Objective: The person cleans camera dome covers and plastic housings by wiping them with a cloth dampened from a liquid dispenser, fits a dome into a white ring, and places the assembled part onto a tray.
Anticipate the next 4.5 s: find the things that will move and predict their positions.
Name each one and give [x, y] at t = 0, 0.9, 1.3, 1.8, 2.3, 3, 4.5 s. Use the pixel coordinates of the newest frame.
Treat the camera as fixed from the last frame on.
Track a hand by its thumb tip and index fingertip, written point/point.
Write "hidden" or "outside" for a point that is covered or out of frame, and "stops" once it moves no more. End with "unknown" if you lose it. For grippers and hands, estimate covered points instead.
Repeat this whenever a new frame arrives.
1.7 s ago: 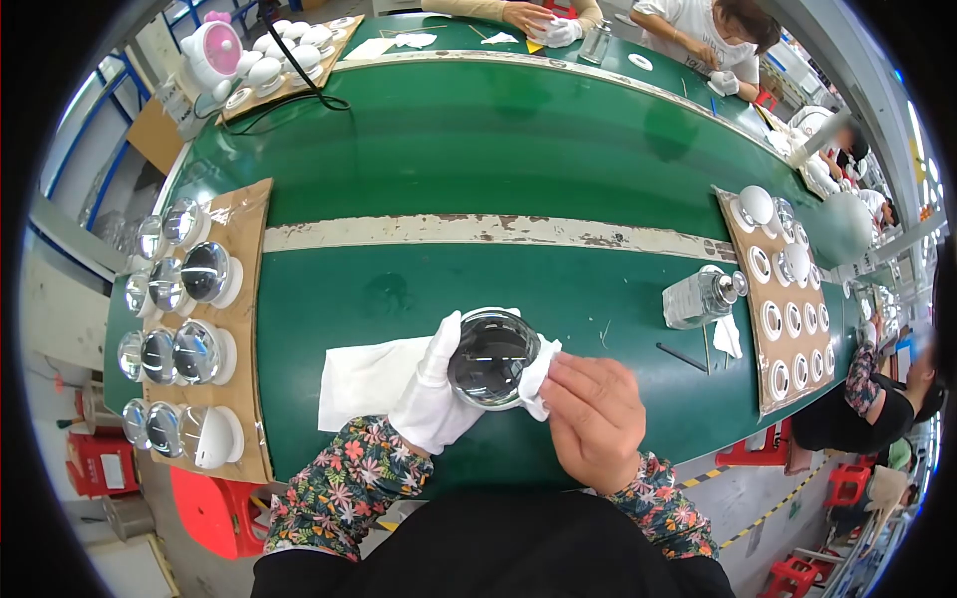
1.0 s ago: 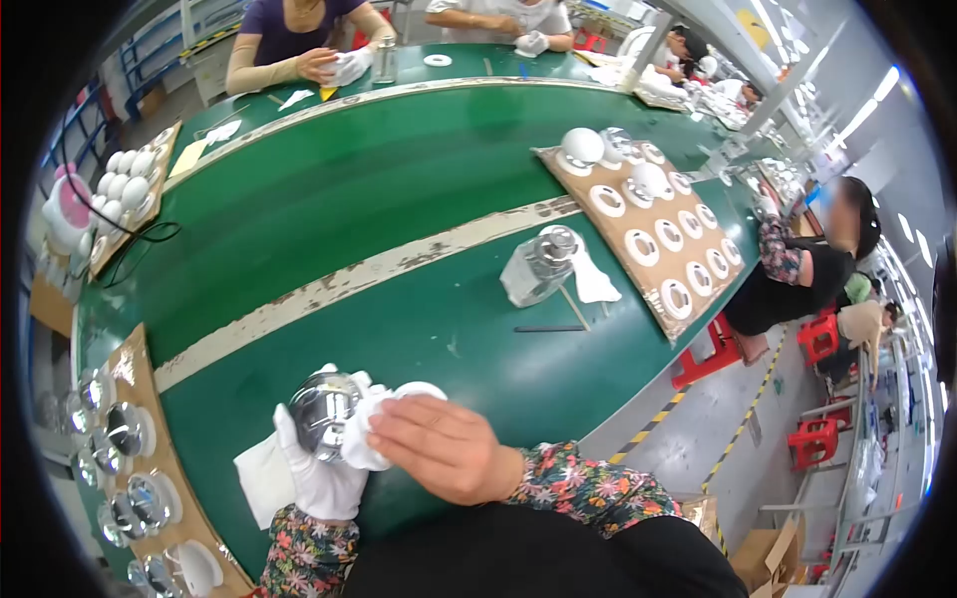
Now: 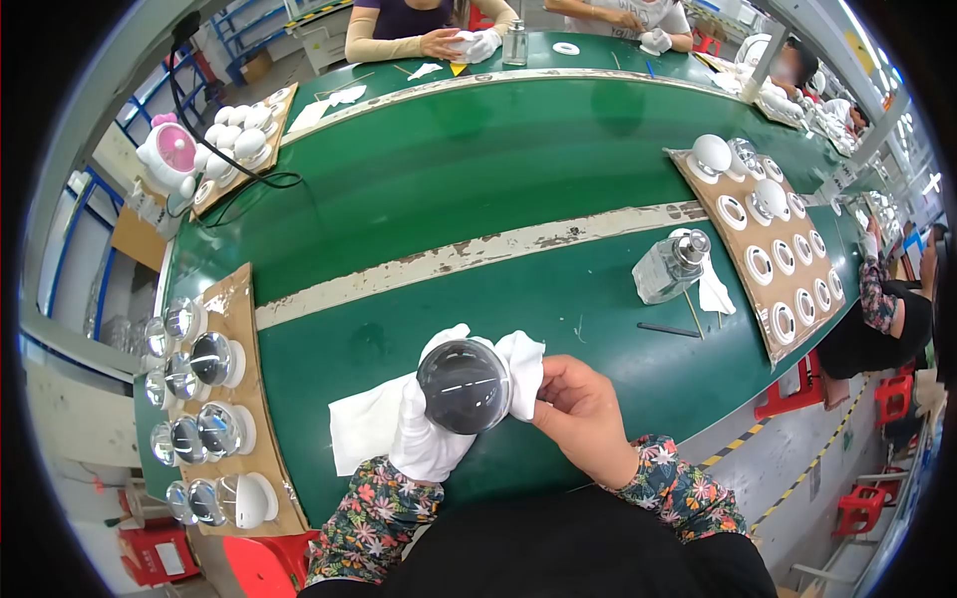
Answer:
glossy dark dome with white housing: [464, 386] [491, 410] [530, 413] [547, 409] [536, 409] [529, 399] [509, 387]
small white wiping cloth: [522, 371] [546, 388] [581, 388] [588, 375] [558, 370] stops
left hand: [405, 382]/[461, 331] [480, 453]/[483, 353] [546, 477]/[538, 364] [567, 463]/[554, 355] [560, 454]/[534, 345] [556, 438]/[528, 341] [459, 348]/[512, 343]
right hand: [519, 406]/[516, 377] [544, 415]/[547, 400] [575, 397]/[577, 387] [587, 390]/[588, 378] [562, 393]/[564, 378] [575, 398]/[576, 383] [568, 375]/[557, 363]

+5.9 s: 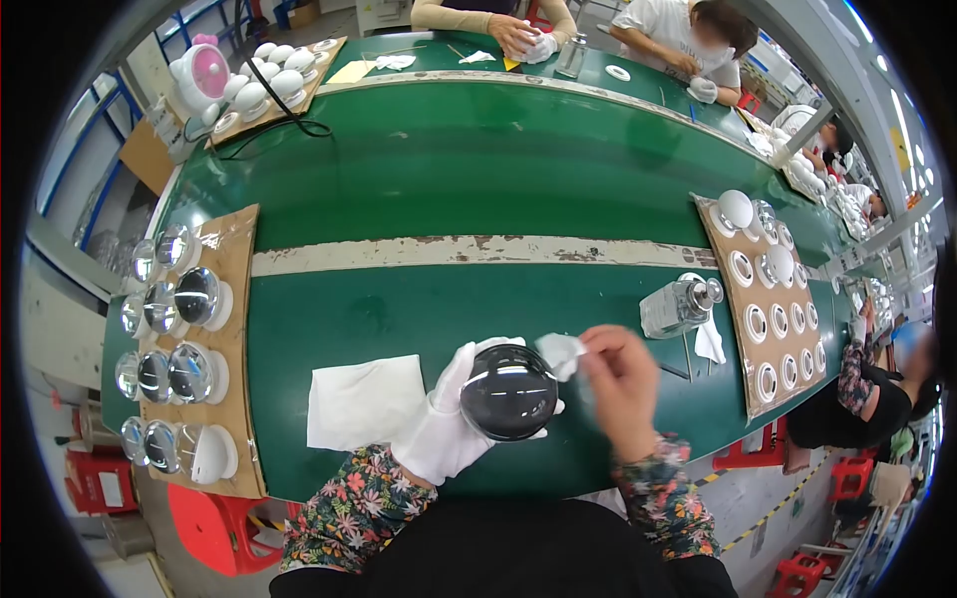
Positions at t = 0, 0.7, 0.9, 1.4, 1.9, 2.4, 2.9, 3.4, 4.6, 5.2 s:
glossy dark dome with white housing: [508, 392] [505, 370] [508, 385] [515, 382] [533, 378] [516, 372] stops
small white wiping cloth: [561, 354] [517, 371] [558, 363] [629, 340] [627, 418] [745, 353] [738, 292] [724, 286] [720, 291] [714, 288]
left hand: [457, 335]/[526, 345] [465, 342]/[503, 337] [464, 343]/[507, 336] [489, 359]/[512, 332] [477, 344]/[530, 327] [466, 334]/[518, 328] stops
right hand: [583, 360]/[588, 352] [525, 425]/[510, 430] [582, 363]/[581, 358] [636, 339]/[634, 333] [636, 410]/[638, 402] [763, 338]/[765, 333] [754, 275]/[755, 270] [743, 272]/[744, 269] [728, 280]/[731, 276] [725, 299]/[728, 298]

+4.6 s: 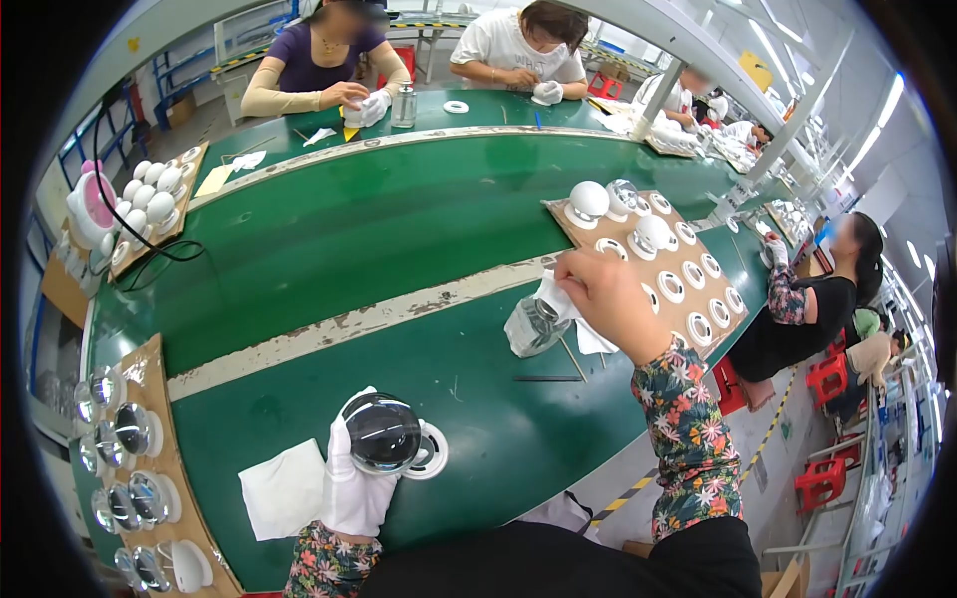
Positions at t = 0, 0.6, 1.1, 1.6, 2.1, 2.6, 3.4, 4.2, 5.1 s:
small white wiping cloth: [558, 295] [552, 294] [552, 294] [551, 296] [547, 299] [526, 324] [412, 411] [422, 421] [389, 466]
left hand: [323, 413]/[369, 392] [325, 413]/[370, 394] [329, 415]/[373, 393] [324, 410]/[378, 394] [328, 420]/[372, 392] [332, 424]/[373, 393] [336, 418]/[367, 393] [347, 433]/[373, 396] [342, 427]/[372, 397]
right hand: [564, 281]/[565, 275] [568, 299]/[570, 297] [569, 289]/[568, 292] [567, 292]/[564, 294] [563, 294]/[565, 293] [544, 324]/[545, 313] [422, 404]/[424, 401] [426, 412]/[428, 407] [417, 467]/[400, 460]

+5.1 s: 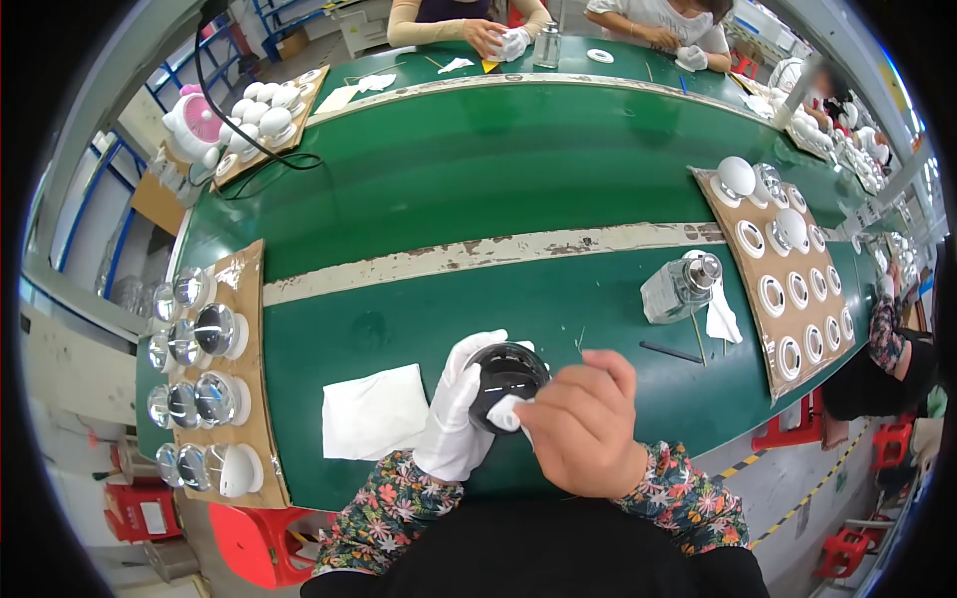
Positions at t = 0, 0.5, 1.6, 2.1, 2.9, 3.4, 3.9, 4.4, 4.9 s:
glossy dark dome with white housing: [505, 386] [500, 385] [515, 404] [528, 406] [539, 403] [510, 379] [517, 381] [517, 379] [515, 389]
small white wiping cloth: [507, 413] [554, 344] [530, 355] [658, 379] [560, 372] [575, 389] [523, 398] [522, 407] [570, 381]
left hand: [463, 360]/[501, 334] [434, 339]/[514, 338] [447, 350]/[545, 368] [470, 377]/[547, 353] [516, 413]/[535, 345] [455, 363]/[509, 327] [465, 363]/[512, 330] [473, 368]/[504, 326] [490, 403]/[512, 332]
right hand: [536, 420]/[524, 409] [571, 344]/[572, 340] [542, 355]/[547, 349] [647, 347]/[646, 341] [571, 371]/[573, 362] [595, 392]/[588, 391] [546, 405]/[540, 399] [549, 413]/[537, 402] [577, 375]/[574, 365]

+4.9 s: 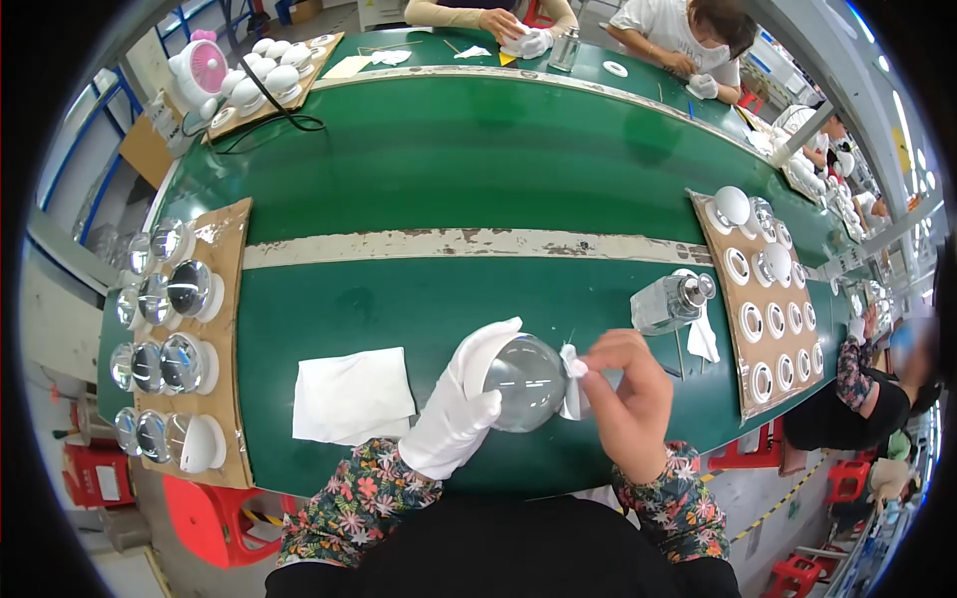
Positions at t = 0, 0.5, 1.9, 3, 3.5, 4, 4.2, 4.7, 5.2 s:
glossy dark dome with white housing: [517, 383] [527, 399] [509, 380] [458, 359] [479, 355] [482, 353] [482, 358] [488, 352] [509, 383]
small white wiping cloth: [573, 380] [539, 360] [531, 354] [576, 338] [594, 358] [617, 349] [601, 351] [516, 354] [540, 336]
left hand: [497, 394]/[514, 326] [501, 366]/[523, 337] [455, 333]/[516, 339] [485, 358]/[456, 315] [414, 322]/[496, 311] [433, 315]/[513, 323] [440, 321]/[509, 315] [436, 319]/[507, 322] [455, 336]/[533, 344]
right hand: [579, 374]/[580, 364] [552, 365]/[549, 359] [549, 366]/[552, 354] [585, 354]/[590, 342] [597, 353]/[596, 347] [610, 355]/[613, 352] [603, 349]/[602, 345] [541, 364]/[533, 351] [550, 331]/[548, 329]

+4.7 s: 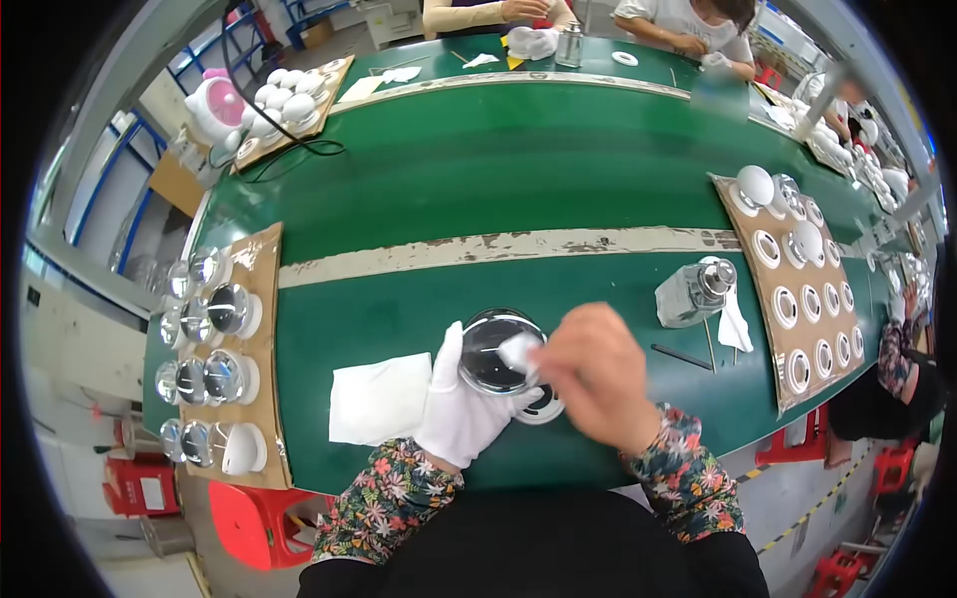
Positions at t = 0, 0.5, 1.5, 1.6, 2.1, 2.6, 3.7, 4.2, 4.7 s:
glossy dark dome with white housing: [501, 353] [519, 381] [520, 373] [521, 373] [516, 368] [523, 375] [519, 367] stops
small white wiping cloth: [520, 353] [553, 334] [539, 364] [524, 383] [522, 389] [557, 332] [525, 368] [558, 334] [534, 355]
left hand: [449, 323]/[518, 323] [463, 338]/[544, 342] [472, 337]/[524, 325] [472, 337]/[524, 326] [477, 336]/[522, 324] [485, 340]/[527, 327] [475, 335]/[516, 323] [457, 337]/[527, 335] [490, 347]/[514, 324]
right hand: [547, 362]/[535, 349] [563, 329]/[560, 327] [563, 370]/[564, 362] [549, 394]/[546, 384] [546, 397]/[540, 389] [574, 343]/[576, 340] [552, 390]/[541, 372] [568, 347]/[575, 339] [555, 361]/[557, 362]

